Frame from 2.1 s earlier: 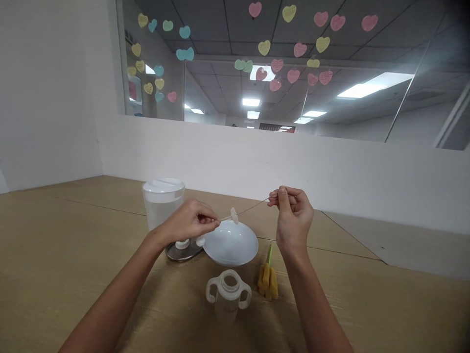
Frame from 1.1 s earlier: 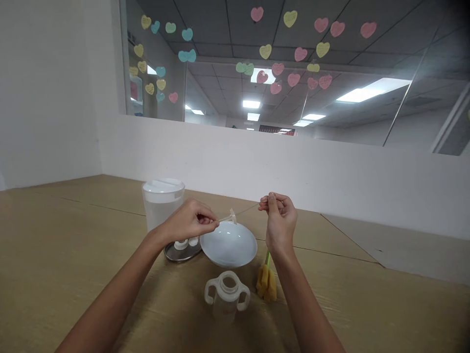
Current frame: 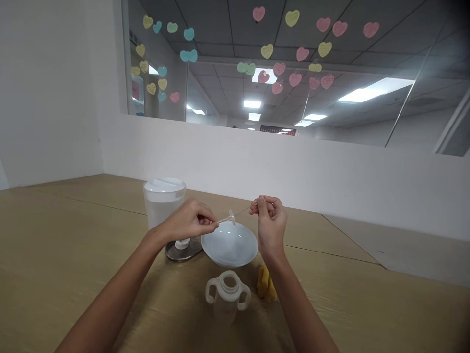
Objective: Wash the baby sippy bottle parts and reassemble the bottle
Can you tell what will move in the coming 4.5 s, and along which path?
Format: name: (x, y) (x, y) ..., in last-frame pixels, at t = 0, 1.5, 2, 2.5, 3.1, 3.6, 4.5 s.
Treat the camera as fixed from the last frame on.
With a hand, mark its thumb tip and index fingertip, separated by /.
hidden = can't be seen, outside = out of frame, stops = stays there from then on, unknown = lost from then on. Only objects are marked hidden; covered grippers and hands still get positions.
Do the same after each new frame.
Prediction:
thin wire straw brush: (242, 211) (236, 213) (248, 209) (255, 209) (261, 209) (337, 210) (248, 232)
clear weighted straw with disc top: (230, 218) (230, 216) (238, 220) (241, 222) (243, 222) (231, 210) (227, 227)
left hand: (215, 225)/(215, 233) (222, 228)/(217, 237) (229, 234)/(223, 242) (229, 233)/(222, 243) (229, 234)/(216, 246) (226, 223)/(223, 230) (221, 235)/(219, 240)
right hand: (261, 195)/(260, 201) (239, 201)/(240, 205) (262, 192)/(262, 196) (271, 192)/(272, 195) (279, 191)/(280, 195) (364, 207)/(368, 207) (268, 211)/(266, 212)

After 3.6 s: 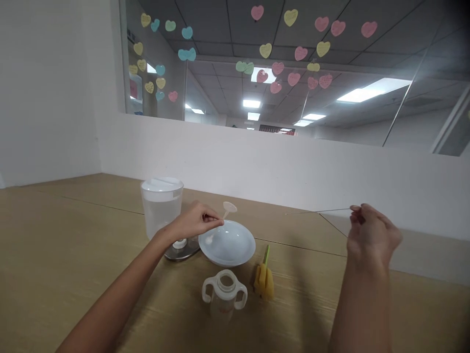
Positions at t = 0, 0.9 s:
thin wire straw brush: (334, 210) (246, 232)
clear weighted straw with disc top: (228, 210) (225, 226)
left hand: (223, 222)/(221, 230) (219, 235)/(217, 240)
right hand: (361, 207)/(364, 207) (266, 211)/(264, 211)

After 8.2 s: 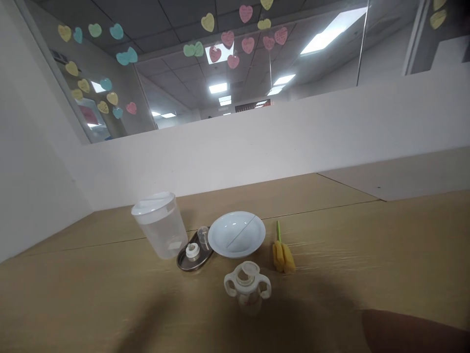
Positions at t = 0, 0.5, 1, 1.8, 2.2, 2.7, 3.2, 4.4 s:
white screw collar with nipple: (192, 251) (192, 251) (192, 252) (219, 216) (222, 207) (214, 210) (216, 211) (213, 209)

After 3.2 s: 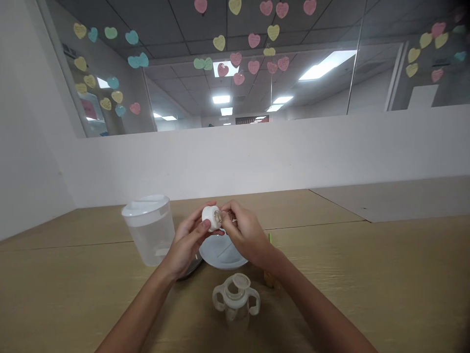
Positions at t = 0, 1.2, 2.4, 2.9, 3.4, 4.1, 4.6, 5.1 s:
white screw collar with nipple: (212, 218) (209, 215) (210, 221) (235, 251) (242, 280) stops
left hand: (211, 219)/(216, 203) (208, 220)/(212, 202) (206, 227)/(214, 204) (230, 291)/(242, 239) (231, 324)/(248, 281) (235, 306)/(252, 261) (237, 308)/(246, 272) (237, 306)/(244, 276)
right hand: (222, 215)/(221, 220) (221, 216)/(222, 223) (225, 218)/(225, 224) (247, 240)/(246, 249) (252, 267)/(252, 273) (226, 267)/(246, 264) (239, 267)/(242, 267) (248, 275)/(239, 268)

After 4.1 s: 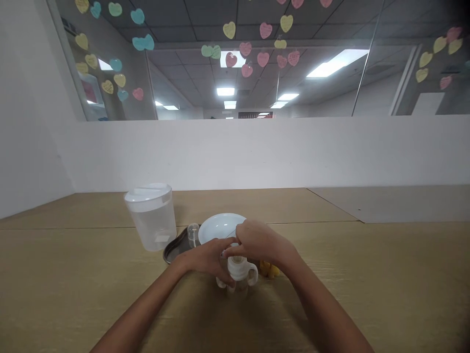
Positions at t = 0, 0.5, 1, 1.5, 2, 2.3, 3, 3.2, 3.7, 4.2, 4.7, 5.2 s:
clear dome bottle cap: (193, 233) (193, 233) (193, 233) (193, 233) (193, 233) (193, 233) (193, 233) (194, 232) (207, 203) (239, 239) (237, 252) (238, 253)
left hand: (233, 289)/(249, 250) (234, 290)/(243, 259) (235, 288)/(242, 263) (234, 289)/(240, 267) (237, 291)/(248, 258) (233, 290)/(245, 262) (194, 220)/(196, 210) (195, 233)/(199, 224) (205, 208)/(205, 193) (232, 250)/(234, 207) (234, 265)/(245, 222) (235, 269)/(246, 231)
right hand: (226, 254)/(244, 252) (238, 254)/(240, 255) (246, 262)/(238, 255) (232, 255)/(237, 252) (242, 281)/(243, 266) (238, 271)/(242, 261) (259, 216)/(256, 201) (259, 212)/(257, 203) (261, 203)/(259, 202) (241, 248)/(234, 228) (243, 262)/(238, 248) (244, 265)/(251, 253)

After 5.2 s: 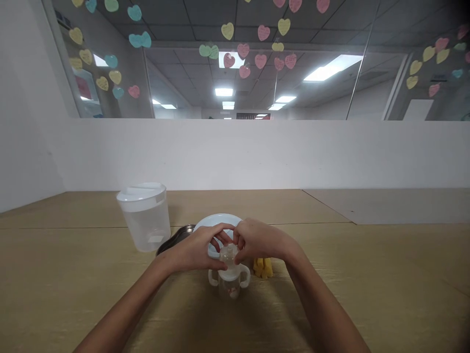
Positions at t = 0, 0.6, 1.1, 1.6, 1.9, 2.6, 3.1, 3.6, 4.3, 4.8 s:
clear dome bottle cap: (228, 255) (227, 257) (227, 258) (227, 259) (228, 256) (228, 253) (225, 256) (226, 256) (227, 255) (231, 246)
left hand: (227, 270)/(239, 233) (228, 271)/(241, 244) (228, 275)/(239, 247) (230, 275)/(241, 248) (228, 280)/(240, 241) (231, 284)/(237, 245) (227, 282)/(239, 243) (227, 282)/(239, 235) (227, 289)/(241, 237) (227, 289)/(241, 238)
right hand: (236, 267)/(243, 255) (239, 263)/(246, 258) (242, 263)/(243, 257) (240, 263)/(246, 260) (239, 262)/(239, 250) (227, 268)/(230, 245) (227, 265)/(229, 257) (225, 266)/(225, 256) (228, 270)/(223, 255) (243, 258)/(231, 241)

